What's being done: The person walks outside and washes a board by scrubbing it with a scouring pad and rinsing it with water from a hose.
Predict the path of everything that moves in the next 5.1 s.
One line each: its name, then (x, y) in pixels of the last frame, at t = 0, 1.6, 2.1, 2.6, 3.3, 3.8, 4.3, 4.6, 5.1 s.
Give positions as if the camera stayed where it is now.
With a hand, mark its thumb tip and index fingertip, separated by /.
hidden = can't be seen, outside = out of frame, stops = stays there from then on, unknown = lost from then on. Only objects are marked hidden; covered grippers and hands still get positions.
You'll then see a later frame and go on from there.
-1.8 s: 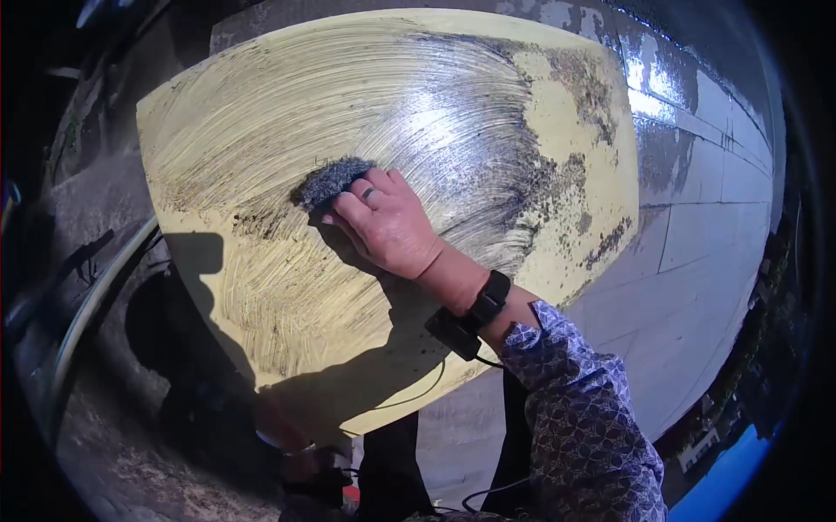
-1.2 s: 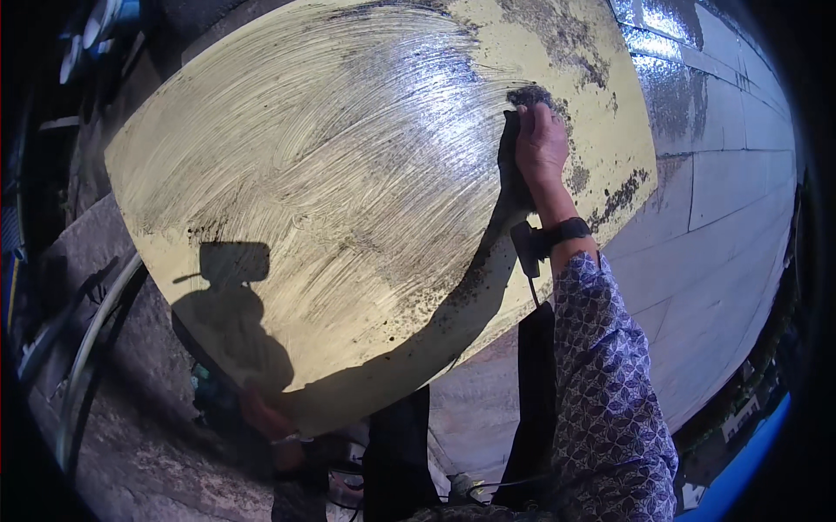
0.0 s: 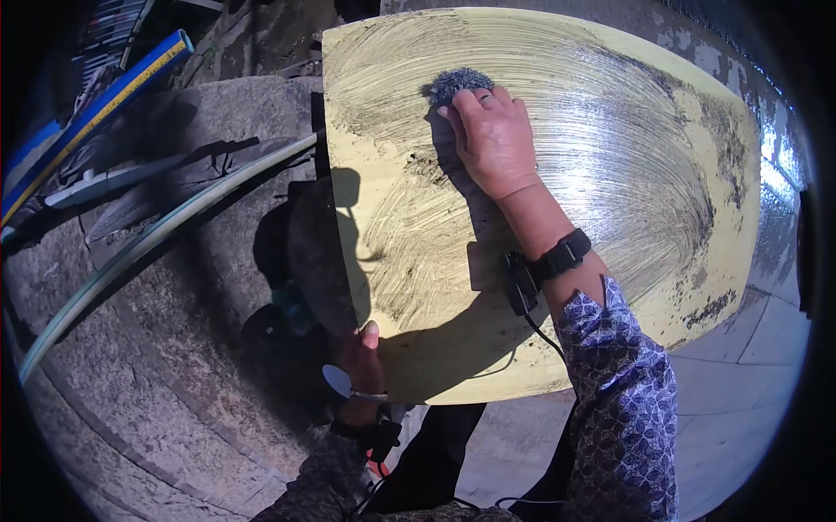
steel wool scouring pad: (460, 87) (734, 281) (731, 288) (731, 300) (699, 316) (712, 319) (715, 302) (737, 295) (746, 232)
large yellow board: (536, 202) (561, 209) (557, 202) (544, 207) (561, 199) (575, 199) (564, 204) (568, 210) (586, 209)
left hand: (369, 325)/(372, 323) (323, 300)/(334, 290) (312, 288)/(329, 282) (328, 287)/(338, 281) (346, 280)/(355, 272) (326, 279)/(340, 271) (320, 293)/(339, 288) (328, 293)/(342, 285) (354, 295)/(368, 286)
right hand: (462, 112)/(475, 114) (727, 281)/(722, 281) (726, 286)/(724, 292) (726, 300)/(725, 299) (690, 319)/(690, 320) (703, 317)/(705, 318) (706, 305)/(709, 306) (731, 292)/(730, 294) (738, 229)/(737, 231)

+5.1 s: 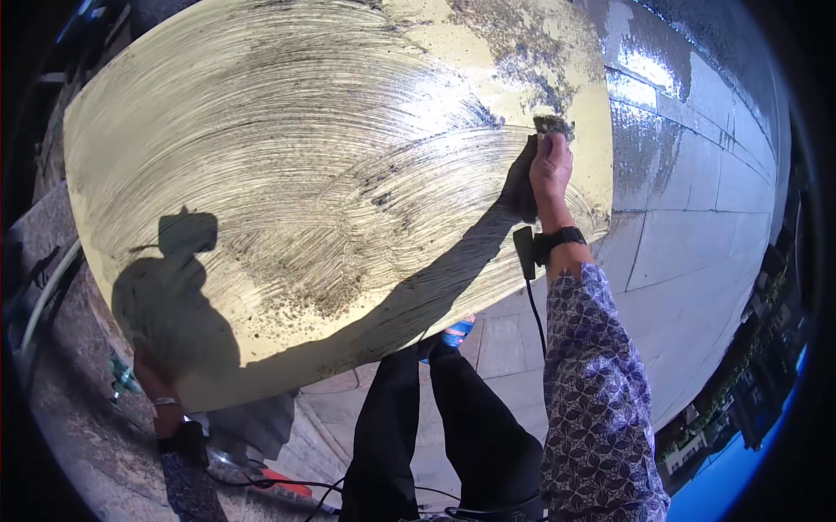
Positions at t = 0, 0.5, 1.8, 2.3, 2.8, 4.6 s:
steel wool scouring pad: (553, 128) (202, 246) (297, 25) (371, 1) outside (554, 68)
large yellow board: (340, 176) (332, 179) (351, 179) (353, 179) (416, 123) (382, 166)
left hand: (134, 336)/(147, 324) (139, 360)/(141, 353) (124, 378)/(131, 367) (122, 386)/(131, 374) (450, 47)/(461, 23) (114, 353)/(118, 344)
right hand: (538, 129)/(537, 131) (212, 281)/(216, 271) (304, 50)/(307, 46) (377, 30)/(371, 15) (521, 12)/(520, 1) (546, 90)/(545, 77)

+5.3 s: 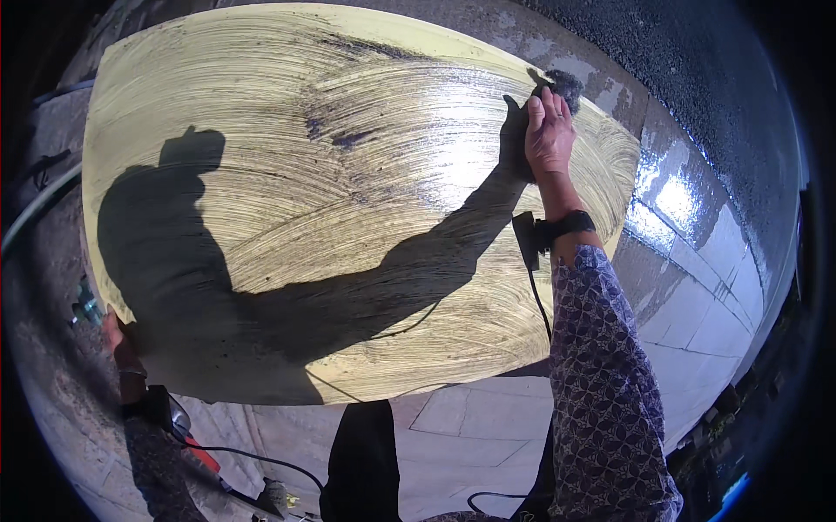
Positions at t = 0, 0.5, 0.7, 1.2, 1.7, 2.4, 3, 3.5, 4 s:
steel wool scouring pad: (562, 89) (366, 16) (503, 62) (550, 139) (201, 11) (326, 29) (566, 121) (528, 77) (529, 101)
large yellow board: (366, 202) (319, 198) (313, 204) (298, 203) (283, 212) (280, 207) (357, 208) (432, 210) (481, 217)
left hand: (109, 310)/(112, 302) (118, 311)/(123, 305) (115, 308)/(120, 301) (123, 308)/(122, 301) (149, 317)/(137, 309) (143, 312)/(128, 306) (122, 309)/(117, 300) (142, 342)/(139, 338) (227, 393)/(235, 382)
right hand: (515, 88)/(530, 79) (325, 74)/(352, 41) (435, 78)/(465, 62) (511, 137)/(529, 125) (178, 56)/(203, 19) (295, 77)/(326, 39) (516, 128)/(541, 113) (468, 96)/(493, 69) (504, 148)/(520, 113)

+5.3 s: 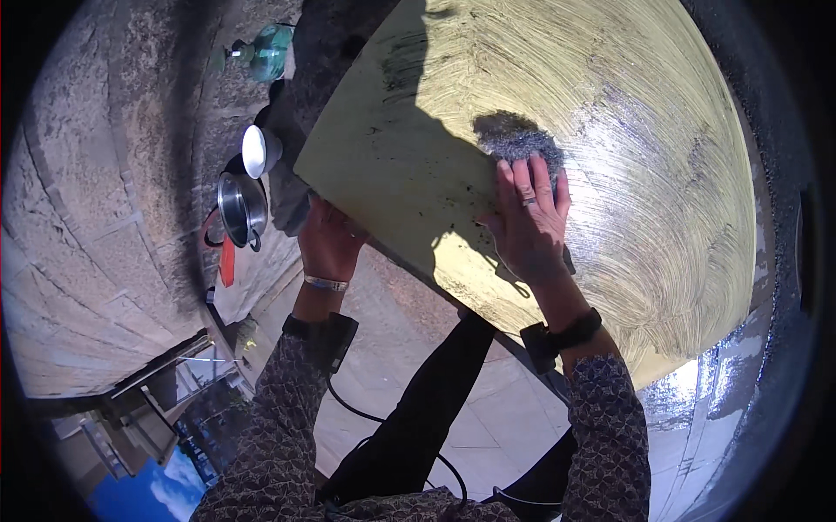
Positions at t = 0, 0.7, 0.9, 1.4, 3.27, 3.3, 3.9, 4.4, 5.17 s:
steel wool scouring pad: (528, 150) (369, 110) outside outside (611, 244) (609, 251) (596, 381) (647, 383) (661, 400)
large yellow board: (568, 176) (548, 155) (551, 157) (544, 153) (620, 178) stops
left hand: (317, 198)/(345, 184) (297, 185)/(339, 165) (297, 184)/(347, 163) (283, 182)/(339, 158) unknown
right hand: (498, 213)/(522, 166) (366, 161)/(358, 113) (417, 25)/outside (397, 80)/(412, 35) (577, 245)/(602, 227) (574, 253)/(597, 233) (547, 412)/(578, 379) (590, 430)/(628, 389) (567, 429)/(640, 379)

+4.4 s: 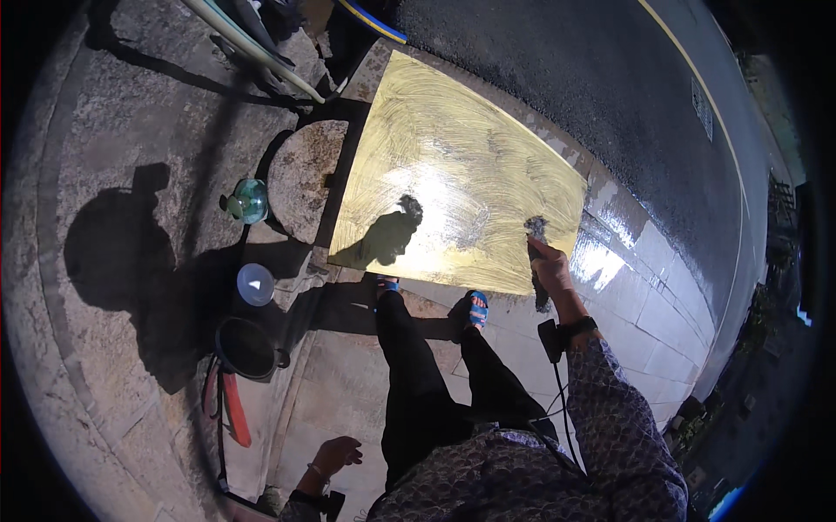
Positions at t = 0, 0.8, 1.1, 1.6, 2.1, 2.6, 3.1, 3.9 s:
steel wool scouring pad: (536, 228) (537, 218) (531, 238) (516, 220) (502, 204) (482, 182) (458, 97) (429, 71)
large yellow board: (455, 185) (455, 185) (455, 185) (455, 185) (455, 185) (458, 165) (483, 164) (438, 157)
right hand: (538, 261)/(533, 237) (523, 251)/(525, 221) (517, 268)/(522, 242) (500, 251)/(503, 226) (493, 230)/(495, 210) (480, 208)/(482, 190) (447, 126)/(442, 102) (417, 77)/(416, 60)

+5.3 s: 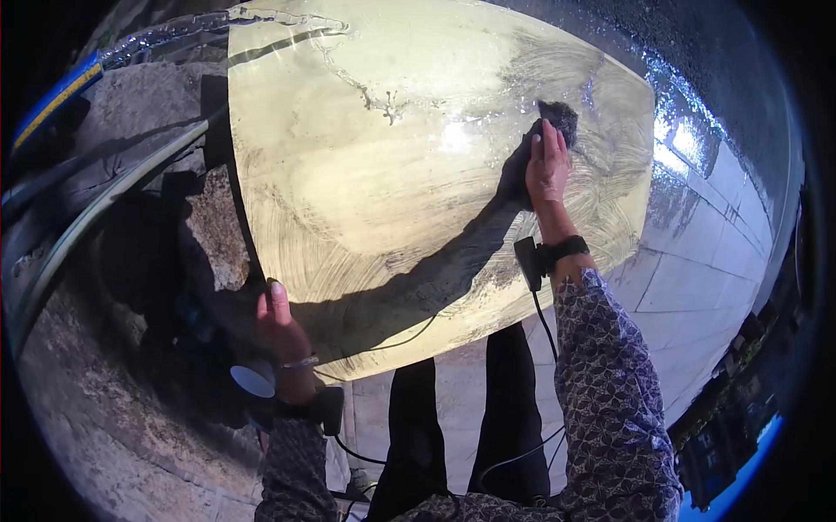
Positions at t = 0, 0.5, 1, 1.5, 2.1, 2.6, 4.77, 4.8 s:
steel wool scouring pad: (559, 123) (543, 80) (230, 85) (296, 75) (522, 14) (538, 119) (405, 168) (431, 165)
large yellow board: (431, 176) (441, 168) (438, 165) (442, 141) (504, 99) (470, 98) (435, 162) (430, 162)
left hand: (281, 282)/(288, 291) (288, 283)/(296, 289) (292, 288)/(303, 295) (248, 212)/(276, 230) (223, 78)/(291, 96) (255, 45)/(288, 67) (154, 210)/(170, 216) (152, 211)/(170, 215)
right hand: (520, 135)/(529, 114) (503, 83)/(513, 64) (252, 130)/(239, 103) (306, 114)/(294, 85) (427, 64)/(425, 42) (501, 143)/(504, 118) (390, 220)/(390, 184) (428, 210)/(435, 177)

